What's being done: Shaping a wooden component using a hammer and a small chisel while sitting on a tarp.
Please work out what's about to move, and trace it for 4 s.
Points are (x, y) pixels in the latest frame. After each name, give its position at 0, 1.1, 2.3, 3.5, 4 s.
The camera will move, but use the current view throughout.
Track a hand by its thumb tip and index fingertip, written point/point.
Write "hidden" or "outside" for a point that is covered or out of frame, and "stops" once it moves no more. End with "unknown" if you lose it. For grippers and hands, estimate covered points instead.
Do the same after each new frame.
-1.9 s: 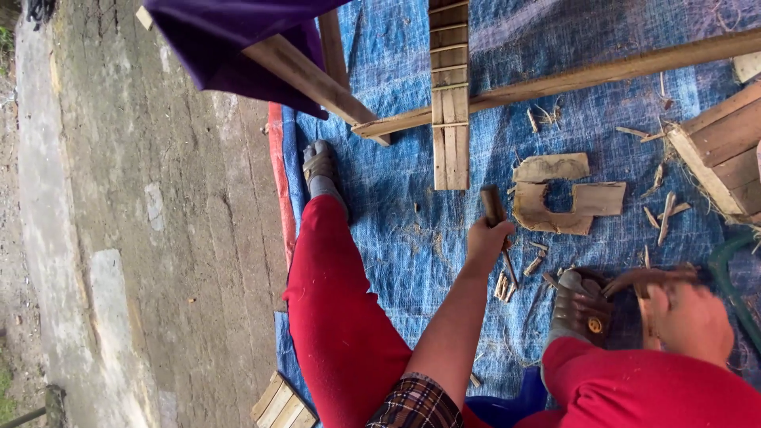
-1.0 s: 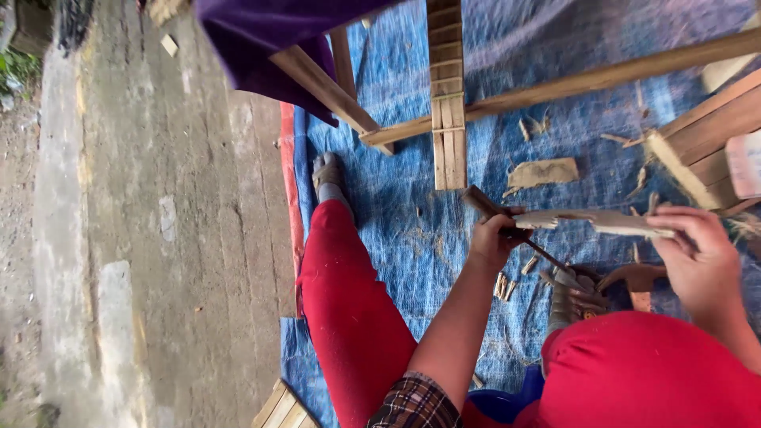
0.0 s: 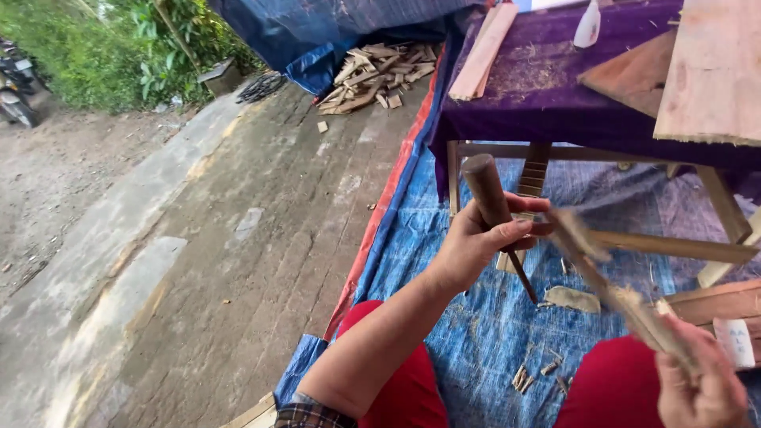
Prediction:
small chisel with wooden handle: (504, 228) (505, 214) (537, 220) (540, 265) (547, 265)
claw hammer: (616, 310) (616, 310) (616, 310) (630, 357) (647, 324)
flat wooden piece with round cutout: (618, 291) (701, 266) (573, 287) stops
left hand: (522, 225)/(525, 206) (513, 207)/(522, 196) (554, 239)/(552, 223) (546, 276)/(549, 259) (547, 277)/(552, 263)
right hand: (654, 354)/(663, 326) outside (626, 304)/(637, 299) (636, 421)/(658, 408) (635, 395)/(637, 386)

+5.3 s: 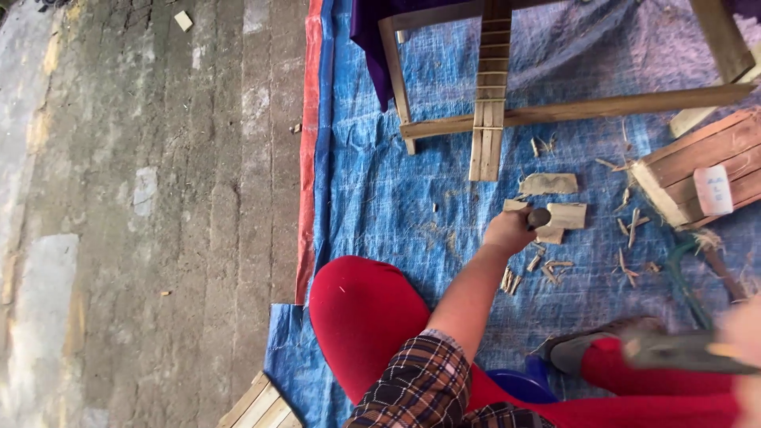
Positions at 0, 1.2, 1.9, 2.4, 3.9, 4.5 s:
small chisel with wooden handle: (534, 220) (496, 196) (509, 226) (519, 219) (524, 218) (517, 216)
claw hammer: hidden outside (741, 319) (722, 324) (685, 323) (617, 300)
left hand: (533, 230)/(533, 215) (514, 224)/(504, 221) (520, 239)/(506, 227) (526, 232)/(517, 211) (533, 227)/(517, 216) (525, 227)/(515, 223)

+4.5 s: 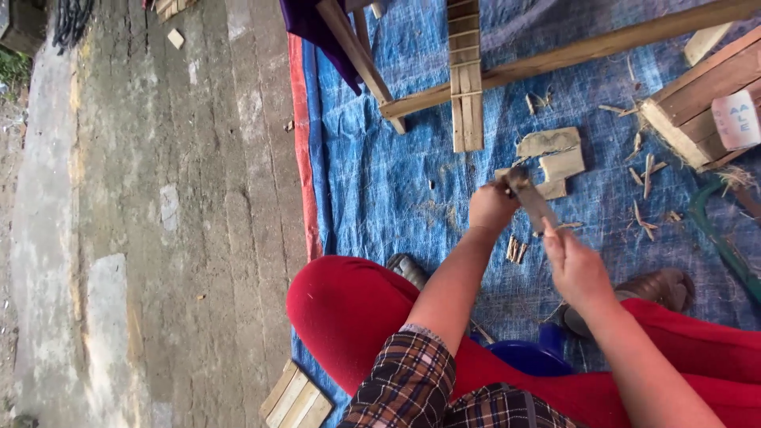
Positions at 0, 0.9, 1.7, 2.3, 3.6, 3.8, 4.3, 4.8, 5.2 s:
claw hammer: (549, 228) (627, 223) (604, 225) (609, 240) (619, 221) (618, 222) (601, 225) (562, 222) (556, 226)
right hand: (549, 240)/(551, 237) (624, 223)/(603, 225) (602, 231)/(585, 229) (595, 248)/(582, 229) (618, 219)/(597, 225) (615, 221)/(595, 226) (599, 227)/(581, 230) (567, 237)/(564, 231) (571, 234)/(561, 230)

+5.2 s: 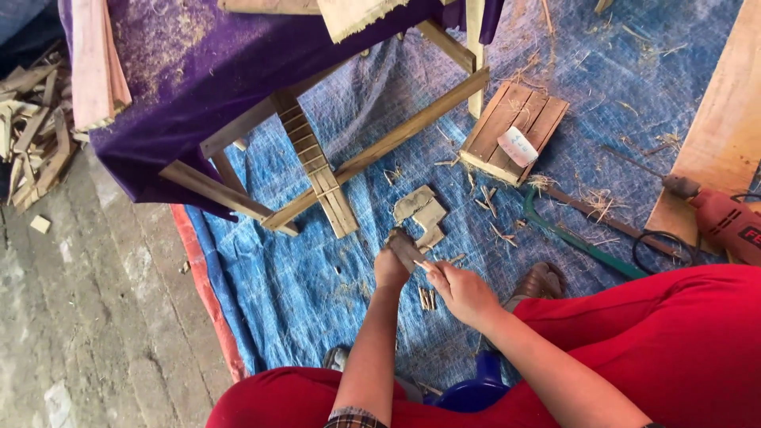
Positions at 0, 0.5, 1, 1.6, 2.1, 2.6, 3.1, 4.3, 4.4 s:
small chisel with wooden handle: (394, 240) (401, 244) (403, 242) (406, 241) (406, 240) (400, 240) (397, 239) (410, 236) (414, 239)
claw hammer: (423, 266) (443, 250) (471, 244) (467, 247) (467, 245) (463, 245) (458, 242) (462, 248) (460, 254)
right hand: (433, 269)/(431, 267) (442, 258)/(441, 258) (469, 248)/(460, 253) (465, 252)/(458, 257) (465, 251)/(458, 257) (462, 251)/(457, 259) (460, 249)/(452, 255) (462, 256)/(455, 259) (459, 262)/(448, 257)

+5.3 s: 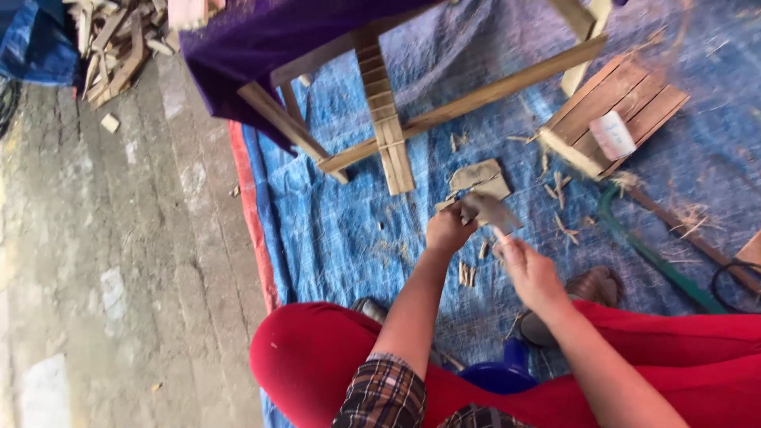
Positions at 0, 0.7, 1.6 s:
claw hammer: (502, 238) (545, 240) (543, 237)
right hand: (507, 249)/(500, 253) (546, 240)/(528, 247) (543, 236)/(525, 245)

